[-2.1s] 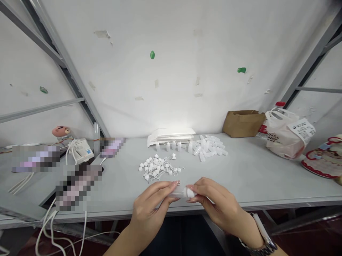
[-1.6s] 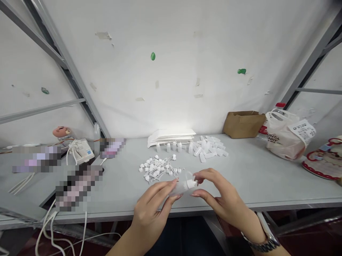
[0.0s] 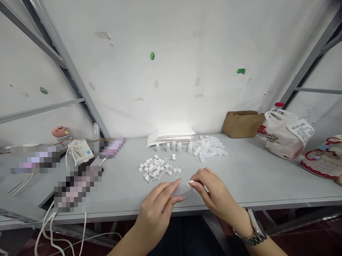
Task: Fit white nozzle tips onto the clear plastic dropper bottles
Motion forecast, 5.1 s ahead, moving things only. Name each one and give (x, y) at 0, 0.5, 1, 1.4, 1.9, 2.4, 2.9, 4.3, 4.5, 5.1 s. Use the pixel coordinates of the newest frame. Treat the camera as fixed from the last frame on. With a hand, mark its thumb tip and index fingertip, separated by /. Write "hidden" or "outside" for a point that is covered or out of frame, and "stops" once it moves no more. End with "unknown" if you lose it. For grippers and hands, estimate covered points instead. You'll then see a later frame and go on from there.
clear plastic dropper bottle: (182, 188) (181, 189) (171, 178) (168, 177) (176, 184) (176, 186) (177, 186) stops
white nozzle tip: (191, 183) (190, 187) (180, 173) (177, 171) (187, 180) stops
thin white cap tether: hidden hidden (177, 174) (174, 172) (197, 170) (193, 175) (193, 178) (196, 175) stops
left hand: (174, 195)/(183, 182) (171, 194)/(183, 183) (169, 183)/(171, 173) (169, 182)/(168, 172) (177, 189)/(177, 179) (178, 190)/(178, 180) (178, 191)/(179, 181) (180, 193)/(182, 181) stops
right hand: (193, 182)/(192, 188) (193, 188)/(192, 194) (209, 167)/(202, 165) (197, 176)/(194, 164) (202, 173)/(202, 172) (199, 177)/(195, 174) (198, 179)/(194, 177) (201, 168)/(199, 181) (201, 168)/(198, 180) (198, 172)/(196, 180)

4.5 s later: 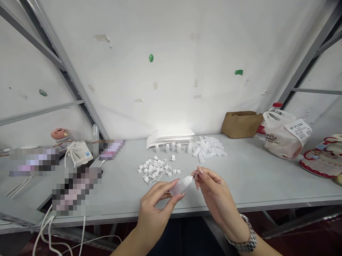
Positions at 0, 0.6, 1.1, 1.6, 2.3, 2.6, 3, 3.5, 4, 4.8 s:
clear plastic dropper bottle: (178, 187) (178, 188) (176, 187) (178, 185) (179, 152) (164, 146) (147, 147) stops
white nozzle tip: (188, 181) (187, 182) (185, 181) (186, 179) (181, 148) (165, 140) (147, 141) (146, 141) (147, 145) (147, 145)
clear plastic dropper bottle: hidden hidden hidden hidden hidden hidden hidden hidden (205, 148) (198, 167)
left hand: (179, 194)/(181, 182) (179, 195)/(181, 183) (178, 193)/(180, 182) (179, 192)/(180, 180) (173, 181)/(170, 164) (168, 182)/(173, 173) (162, 181)/(169, 176) (162, 182)/(169, 177) (151, 178)/(152, 177) (151, 181)/(152, 179)
right hand: (200, 169)/(197, 180) (197, 173)/(195, 180) (192, 174)/(191, 181) (194, 170)/(193, 173) (182, 145)/(184, 151) (163, 137)/(164, 141) (144, 142)/(145, 138) (144, 140)/(147, 138) (205, 145)/(204, 148) (201, 170)/(204, 172)

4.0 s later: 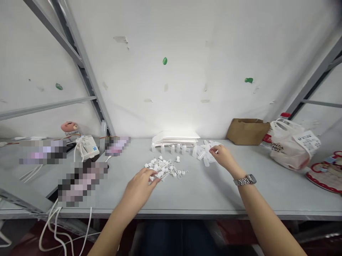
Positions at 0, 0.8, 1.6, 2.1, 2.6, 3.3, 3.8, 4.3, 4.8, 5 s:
clear plastic dropper bottle: (211, 152) (203, 171) (202, 162) (200, 164) (195, 168) (189, 174) (189, 173) (187, 175) stops
thin white cap tether: hidden hidden hidden hidden (163, 165) (177, 176) (176, 177) (174, 172) stops
left hand: (158, 177)/(158, 176) (157, 180)/(158, 178) (161, 178)/(161, 178) (169, 172)/(175, 170) (165, 163)/(166, 163) (180, 174)/(180, 175) (180, 175)/(180, 175) (179, 173)/(178, 173) (177, 172)/(176, 172) (177, 171)/(176, 171)
right hand: (211, 149)/(209, 152) (206, 173)/(209, 175) (206, 165)/(204, 167) (202, 168)/(201, 166) (199, 171)/(197, 168) (193, 180)/(190, 176) (193, 178)/(190, 173) (191, 179)/(188, 175) (188, 180)/(186, 177) (187, 180)/(185, 178)

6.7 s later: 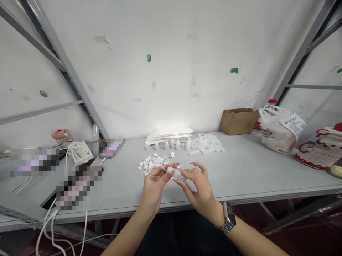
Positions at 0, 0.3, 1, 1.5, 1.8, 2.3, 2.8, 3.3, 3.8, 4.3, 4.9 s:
clear plastic dropper bottle: (178, 174) (178, 175) (176, 176) (176, 183) (174, 177) (176, 184) (178, 180) (177, 182) (177, 181) (178, 182) (175, 180)
left hand: (173, 169)/(173, 165) (173, 172)/(173, 169) (169, 169)/(172, 168) (171, 174)/(173, 172) (168, 169)/(170, 169) (170, 173)/(175, 175) (170, 173)/(172, 171) (170, 175)/(175, 173) (171, 173)/(174, 173) (171, 173)/(179, 172) (168, 172)/(174, 171)
right hand: (182, 180)/(178, 173) (180, 182)/(178, 175) (178, 178)/(175, 182) (178, 179)/(181, 194) (173, 184)/(175, 174) (180, 183)/(179, 194) (176, 182)/(174, 185) (180, 176)/(179, 192) (178, 179)/(177, 191) (180, 175)/(176, 187) (178, 181)/(177, 191)

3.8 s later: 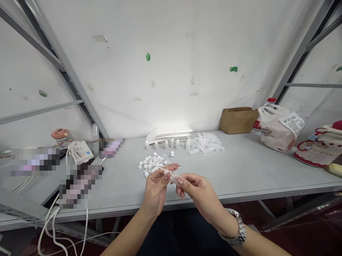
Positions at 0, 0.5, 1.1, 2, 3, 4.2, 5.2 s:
clear plastic dropper bottle: (176, 179) (177, 180) (174, 178) (172, 179) (174, 178) (175, 180) (167, 167)
thin white cap tether: (162, 169) (167, 169) (166, 167) (164, 168) (163, 168) (162, 171) (150, 155)
left hand: (170, 172)/(173, 171) (170, 172)/(179, 171) (168, 171)/(173, 170) (166, 166)/(172, 169) (167, 167)/(174, 168) (167, 170)/(173, 171) (164, 163)/(167, 159)
right hand: (177, 178)/(177, 190) (179, 173)/(175, 185) (178, 180)/(176, 190) (170, 187)/(168, 183) (173, 184)/(170, 180) (179, 178)/(173, 189) (184, 162)/(173, 177)

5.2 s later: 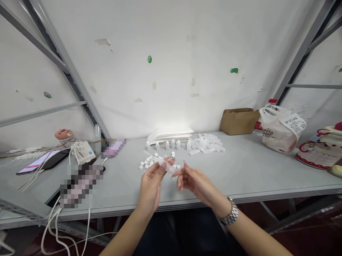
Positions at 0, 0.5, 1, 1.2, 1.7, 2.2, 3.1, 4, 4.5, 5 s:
clear plastic dropper bottle: (168, 167) (155, 159) (162, 163) (166, 169) (165, 167) (176, 172) (177, 176) stops
white nozzle tip: (178, 166) (178, 165) (186, 163) (185, 163) (187, 158) (182, 166) (185, 175) stops
left hand: (165, 164)/(169, 159) (160, 159)/(158, 154) (166, 165)/(165, 158) (172, 169)/(170, 162) (168, 168)/(167, 162) (177, 174)/(177, 167) (176, 179)/(183, 173) stops
right hand: (185, 162)/(174, 177) (179, 165)/(177, 166) (186, 163)/(186, 165) (186, 163)/(186, 164) (188, 158)/(189, 161) (183, 168)/(182, 167) (187, 177)/(182, 171) (186, 172)/(187, 178) (186, 175)/(186, 178) (186, 176)/(185, 178)

